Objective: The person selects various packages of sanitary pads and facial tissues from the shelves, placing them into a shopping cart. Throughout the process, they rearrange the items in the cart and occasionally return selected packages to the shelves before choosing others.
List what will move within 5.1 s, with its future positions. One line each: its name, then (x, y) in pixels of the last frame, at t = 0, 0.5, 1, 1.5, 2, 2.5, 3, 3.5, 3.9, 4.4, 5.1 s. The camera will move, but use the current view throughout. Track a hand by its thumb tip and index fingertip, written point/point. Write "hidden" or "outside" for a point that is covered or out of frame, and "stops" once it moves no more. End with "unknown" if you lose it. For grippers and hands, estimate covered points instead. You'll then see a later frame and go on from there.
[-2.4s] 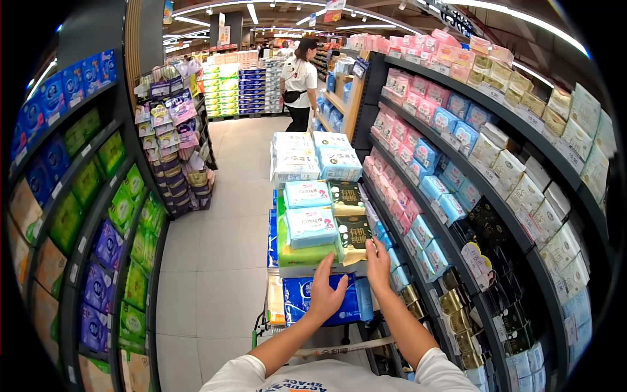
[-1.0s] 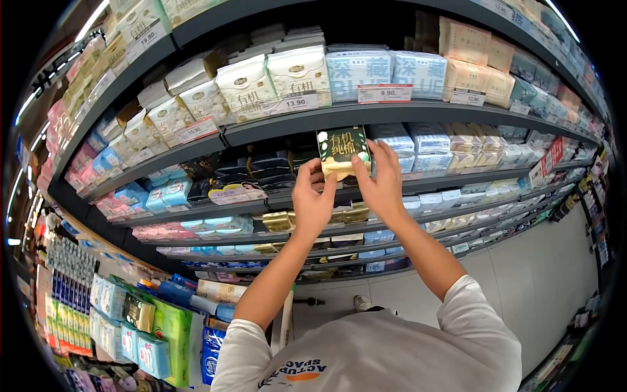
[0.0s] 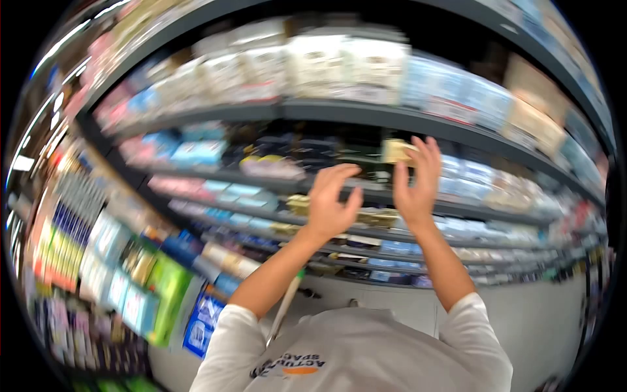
black and gold sanitary pad pack: (397, 150) (411, 150) (411, 150) (411, 150) (411, 150) (411, 150) (411, 150) (411, 150) (408, 149) stops
black and gold sanitary pad pack: (140, 265) (140, 265) (135, 260) (153, 247) (286, 184) (361, 149) (360, 140) (364, 149) stops
left hand: (356, 183)/(357, 167) (161, 261)/(150, 253) (161, 276)/(142, 270) (169, 277)/(155, 268) (276, 212)/(263, 199) (341, 162)/(337, 150) (341, 142)/(334, 128) (349, 153)/(345, 137) (361, 168)/(362, 153) (291, 248)/(285, 237) (250, 351)/(255, 359)
right hand: (403, 160)/(408, 148) (218, 238)/(216, 229) (136, 256)/(147, 242) (159, 239)/(164, 239) (305, 193)/(311, 183) (367, 173)/(388, 149) (357, 164)/(385, 136) (363, 169)/(373, 139) (389, 165)/(394, 145) (318, 240)/(317, 230) (275, 278)/(288, 261)

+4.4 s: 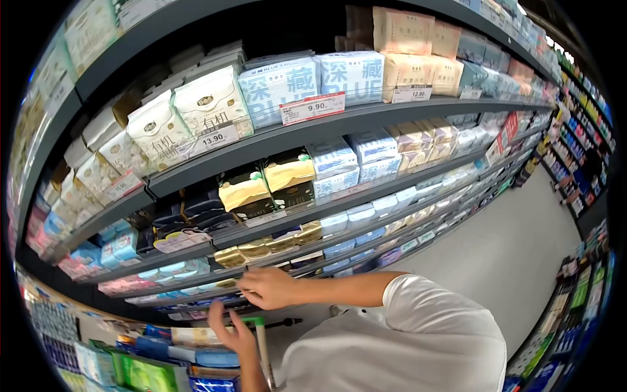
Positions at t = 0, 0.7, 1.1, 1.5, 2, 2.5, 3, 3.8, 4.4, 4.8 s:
light blue sanitary pad pack: outside outside outside outside outside outside outside outside hidden (74, 315)
shopping cart with green-tipped handle: (181, 365) (197, 386) outside outside outside (162, 391) outside (127, 384) stops
left hand: (231, 311)/(221, 303) outside outside outside outside outside outside unknown
right hand: (249, 293)/(243, 285) (242, 334)/(246, 312) (245, 342)/(247, 328) (234, 342)/(237, 330) (208, 340)/(210, 329) (178, 335)/(181, 327) (162, 337)/(162, 328) (101, 376)/(94, 369) (82, 382)/(75, 370) (80, 314)/(76, 298)

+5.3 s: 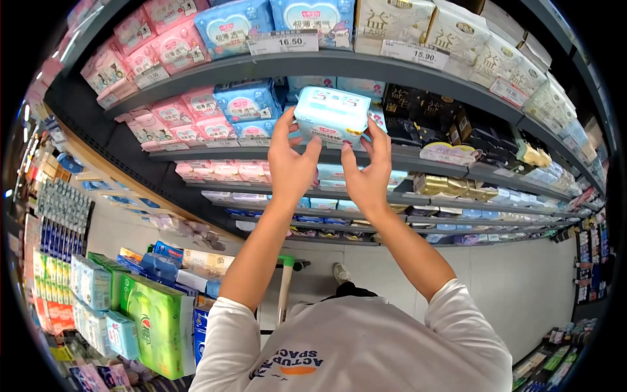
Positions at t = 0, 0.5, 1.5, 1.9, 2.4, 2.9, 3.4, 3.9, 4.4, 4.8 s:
light blue sanitary pad pack: (332, 116) (310, 104) stops
light blue sanitary pad pack: (122, 334) (122, 334) (122, 334) (122, 334) (124, 303) (301, 156) (381, 112) (367, 109) stops
left hand: (316, 136)/(297, 105) (308, 127)/(285, 96) (117, 290)/(100, 286) (126, 357)/(121, 358) (120, 330)/(118, 328) (276, 181)/(266, 168) (365, 134)/(356, 114) (357, 145)/(352, 116) (311, 189)/(305, 174) (257, 330)/(251, 329)
right hand: (346, 146)/(368, 116) (324, 125)/(343, 97) (176, 228)/(162, 207) (131, 329)/(120, 302) (127, 312)/(125, 291) (327, 173)/(343, 143) (396, 131)/(412, 109) (379, 126)/(395, 107) (378, 154)/(382, 139) (278, 263)/(269, 256)

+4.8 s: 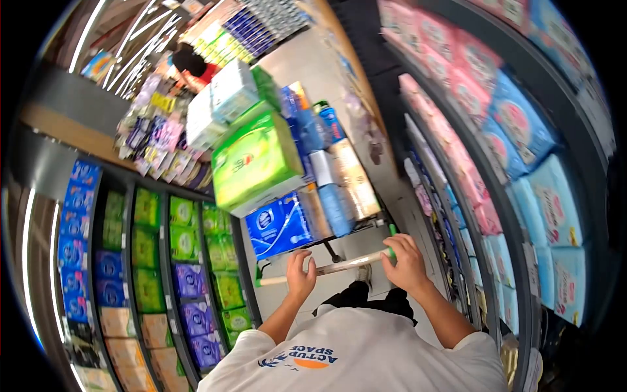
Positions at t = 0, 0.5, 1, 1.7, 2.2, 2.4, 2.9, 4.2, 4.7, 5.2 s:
shopping cart with green-tipped handle: (284, 186) (296, 185) (297, 187) (287, 206) (281, 230) (281, 246) (260, 297) (268, 361) (270, 387) outside
left hand: (310, 257)/(309, 252) (289, 265)/(286, 270) (276, 270)/(279, 272) (255, 282)/(255, 282) (244, 297)/(245, 295) (237, 306)/(239, 303) (222, 316)/(227, 313) (218, 325)/(222, 321) (228, 340)/(233, 335) (249, 353)/(257, 351)
right hand: (384, 252)/(387, 240) (353, 247)/(364, 254) (346, 261)/(355, 267) (309, 301)/(316, 308) (287, 333)/(292, 338) (282, 344)/(289, 346) (257, 361)/(261, 364) (214, 363)/(214, 362) (220, 369)/(219, 366) (231, 375)/(231, 372)

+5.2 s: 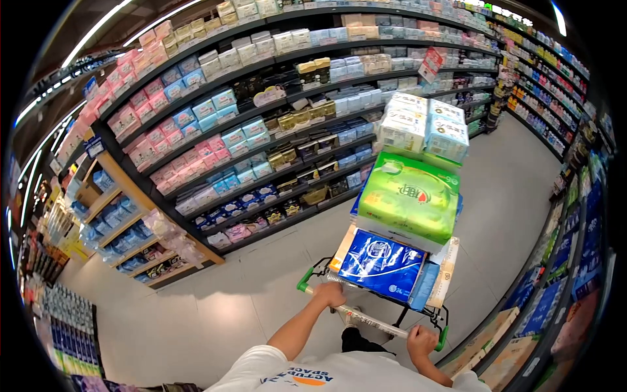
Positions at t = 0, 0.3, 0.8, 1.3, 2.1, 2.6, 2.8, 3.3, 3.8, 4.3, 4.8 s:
shopping cart with green-tipped handle: (402, 235) (405, 221) (410, 201) (419, 185) (449, 167) (465, 154) (468, 152) (480, 147) (494, 142) (508, 139) (517, 138)
left hand: (340, 296)/(338, 294) (340, 269)/(336, 268) (352, 219)/(348, 221) (367, 184)/(362, 185) (406, 153)/(403, 154) (434, 140)/(431, 142) (443, 142)/(438, 144) (459, 127)/(454, 130) (474, 121)/(469, 123) (487, 119)/(483, 122) (501, 120)/(497, 124)
right hand: (417, 325)/(416, 331) (410, 306)/(409, 312) (408, 265)/(407, 275) (411, 224)/(409, 234) (445, 182)/(445, 190) (472, 164)/(471, 170) (480, 161)/(479, 167) (496, 152)/(496, 156) (505, 146)/(505, 149) (516, 142)/(517, 144) (529, 142)/(530, 144)

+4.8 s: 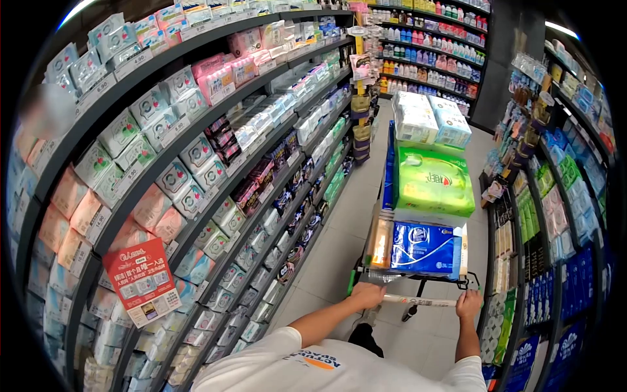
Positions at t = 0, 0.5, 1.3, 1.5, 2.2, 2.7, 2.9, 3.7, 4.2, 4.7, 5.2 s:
white sanitary pad pack: (416, 125) (416, 125) (416, 125) (416, 125) (410, 110) (401, 104) (346, 89) (240, 118) (236, 126) (249, 110) (249, 110)
shopping cart with green-tipped handle: (426, 218) (423, 203) (417, 202) (424, 199) (417, 191) stops
left hand: (384, 287)/(373, 293) (418, 256)/(406, 261) (455, 260)/(448, 253) (469, 239)/(467, 233) (398, 107)/(397, 113) (387, 117)/(380, 108) (345, 107)/(331, 101) (246, 127)/(243, 128) (250, 135)/(245, 138) (325, 114)/(326, 112) (377, 87)/(373, 88)
right hand: (464, 290)/(466, 294) (482, 245)/(486, 238) (475, 230)/(492, 227) (481, 221)/(492, 217) (422, 99)/(428, 107) (418, 104)/(421, 96) (358, 83)/(361, 77) (235, 101)/(229, 106) (233, 108)/(229, 115) (293, 94)/(295, 93) (413, 85)/(416, 89)

